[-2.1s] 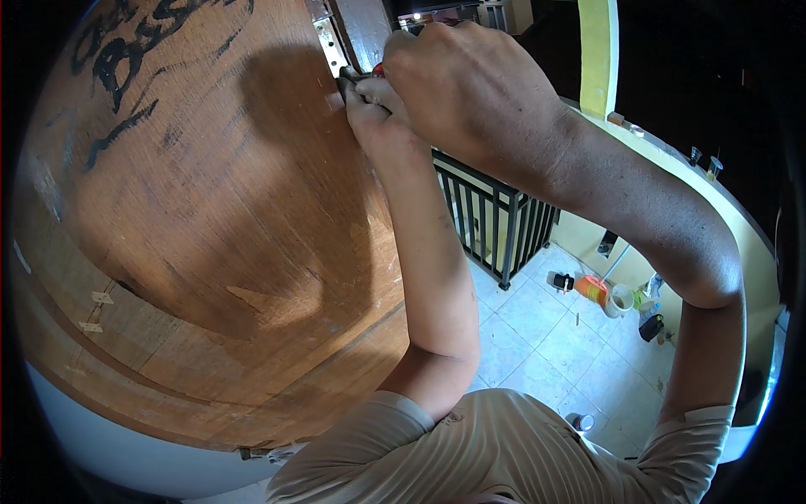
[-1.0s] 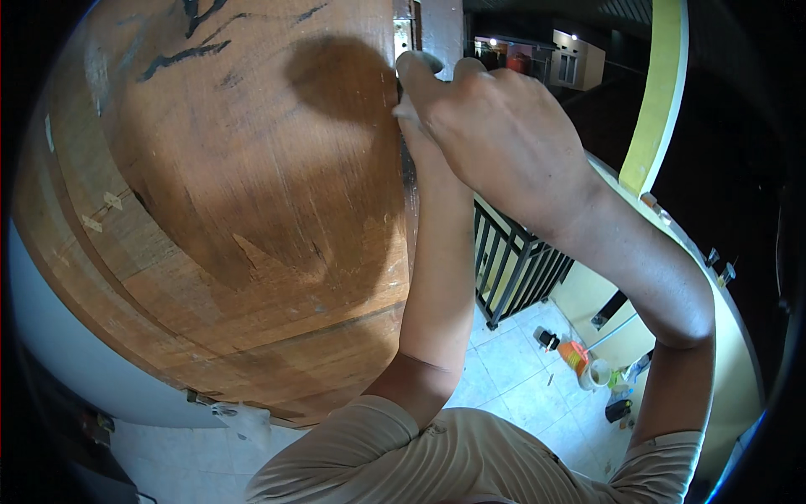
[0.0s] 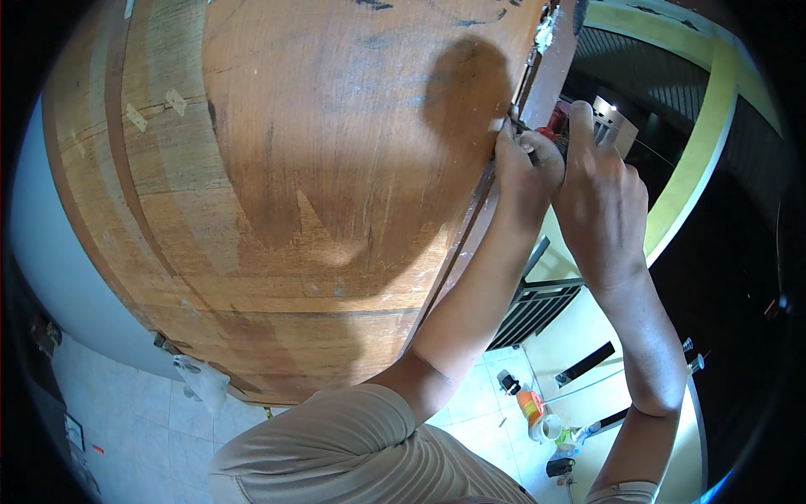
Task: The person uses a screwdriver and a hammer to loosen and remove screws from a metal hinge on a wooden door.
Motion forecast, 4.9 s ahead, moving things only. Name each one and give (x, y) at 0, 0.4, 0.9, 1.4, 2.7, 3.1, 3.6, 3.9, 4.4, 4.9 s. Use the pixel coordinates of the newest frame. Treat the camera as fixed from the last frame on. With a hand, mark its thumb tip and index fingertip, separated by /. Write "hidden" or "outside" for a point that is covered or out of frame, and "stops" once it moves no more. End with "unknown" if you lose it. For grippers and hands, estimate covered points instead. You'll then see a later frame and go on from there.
screwdriver with red and black handle: (545, 134) (537, 143) (531, 142) hidden (547, 155) (560, 158) (575, 163) (547, 155) (570, 154) (577, 333)
left hand: (510, 111)/(531, 102) (520, 114)/(540, 108) (522, 115)/(538, 111) (534, 123)/(543, 119) (500, 122)/(515, 129) (495, 117)/(510, 128) (518, 115)/(527, 126) (518, 119)/(524, 129) (516, 111)/(527, 124) (519, 225)/(515, 247)
right hand: (555, 152)/(571, 120) (558, 162)/(548, 116) (560, 163)/(563, 135) (553, 167)/(563, 154) (541, 176)/(557, 142) (521, 165)/(524, 134) (580, 195)/(575, 165) (546, 184)/(556, 156) (571, 180)/(573, 147) (592, 345)/(594, 338)

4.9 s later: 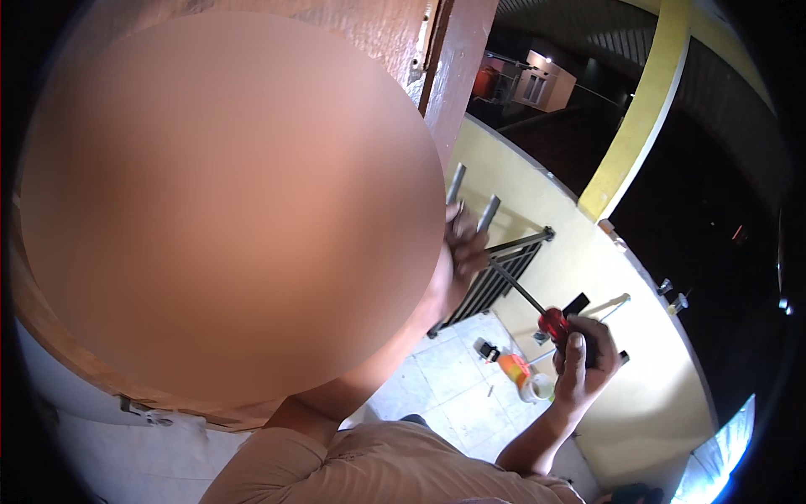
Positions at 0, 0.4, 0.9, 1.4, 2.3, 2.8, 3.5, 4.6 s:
screwdriver with red and black handle: (552, 323) (509, 337) (529, 156) (488, 104) (462, 63) hidden hidden hidden
left hand: (452, 202)/(453, 231) (421, 361)/(429, 362) (442, 138)/(466, 166) (440, 61)/(474, 74) (418, 61)/(442, 80) (432, 50)/(460, 50) (449, 41)/(447, 74) (449, 45)/(452, 73)
right hand: (572, 334)/(574, 324) (532, 341)/(519, 345) (544, 186)/(551, 163) (512, 138)/(515, 108) (494, 117)/(488, 98) (487, 107)/(483, 91) (502, 106)/(496, 92) (530, 122)/(525, 112)

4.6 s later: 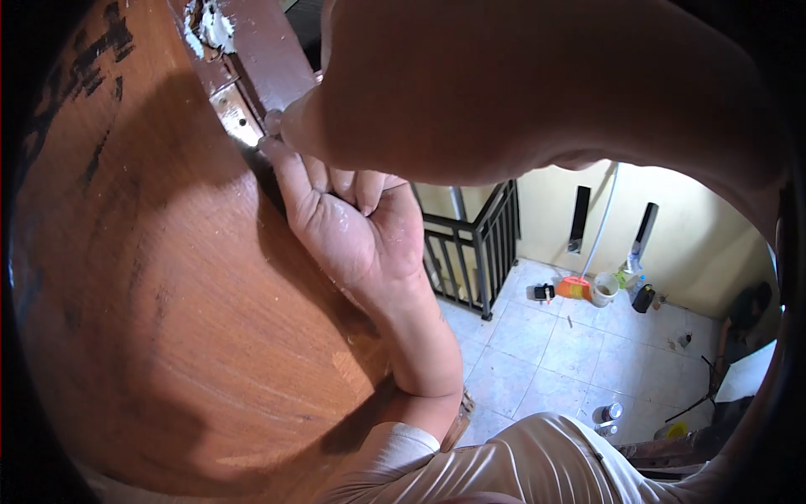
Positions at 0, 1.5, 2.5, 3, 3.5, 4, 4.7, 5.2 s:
screwdriver with red and black handle: hidden hidden (487, 391) (475, 444) (453, 451) (446, 468) (465, 446) (442, 277)
left hand: (273, 138)/(298, 167) (286, 147)/(309, 127) (466, 371)/(479, 375) (441, 429)/(456, 432) (424, 432)/(439, 440) (411, 454)/(427, 459) (421, 429)/(443, 436) (346, 230)/(386, 243)
right hand: (410, 144)/(397, 137) (359, 159)/(349, 135) (582, 366)/(584, 371) (519, 357)/(527, 361) (394, 223)/(413, 171) (255, 142)/(289, 51) (451, 303)/(446, 300) (483, 296)/(452, 280)

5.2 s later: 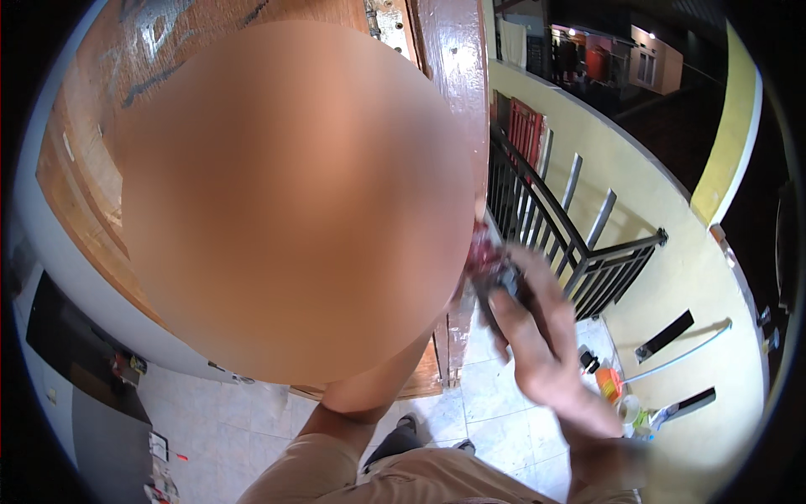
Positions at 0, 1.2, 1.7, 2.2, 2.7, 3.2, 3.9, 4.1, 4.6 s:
screwdriver with red and black handle: (484, 252) (470, 19) outside outside outside outside outside outside hidden
left hand: (437, 154)/(466, 189) (409, 22)/(457, 11) (417, 16)/(432, 48) (388, 4)/outside outside outside outside outside outside/(403, 14)
right hand: (498, 298)/(493, 263) (469, 43)/(489, 23) (472, 26)/(496, 13) (452, 25)/(482, 11) outside/(443, 4) (406, 16)/outside outside (347, 5)/outside outside

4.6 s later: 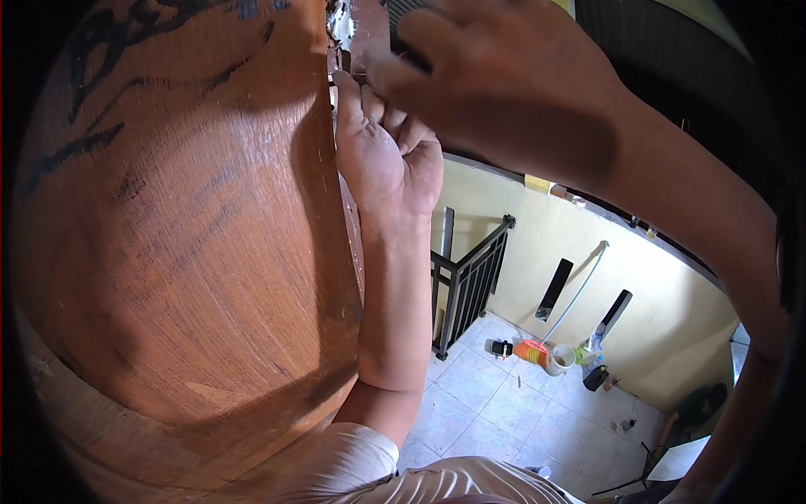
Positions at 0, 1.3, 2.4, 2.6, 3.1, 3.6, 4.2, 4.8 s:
left hand: (337, 77)/(365, 99) (336, 70)/(385, 75) (316, 85)/(336, 78) (329, 75)/(350, 62) (327, 85)/(348, 65) (324, 84)/(348, 63) (324, 81)/(339, 65) (324, 83)/(336, 70)
right hand: (435, 81)/(451, 52) (468, 120)/(440, 73) (409, 72)/(445, 7) (423, 86)/(438, 30) (421, 121)/(434, 70) (436, 104)/(435, 63) (438, 122)/(426, 77) (452, 110)/(427, 64)

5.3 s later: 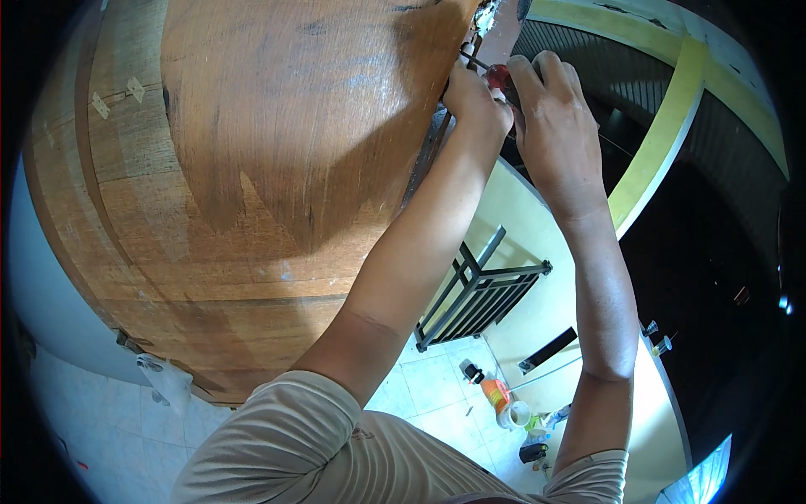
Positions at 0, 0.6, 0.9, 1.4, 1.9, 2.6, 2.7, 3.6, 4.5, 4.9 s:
screwdriver with red and black handle: (499, 77) (494, 87) (505, 71) (507, 85) (501, 78) (510, 69) (512, 67) (505, 78) (542, 80) (529, 108)
right hand: (520, 100)/(515, 66) (509, 117)/(514, 79) (520, 96)/(529, 61) (509, 113)/(510, 81) (530, 104)/(523, 77) (532, 95)/(524, 67) (546, 93)/(521, 64) (516, 106)/(520, 80) (541, 110)/(522, 75) (554, 161)/(538, 117)

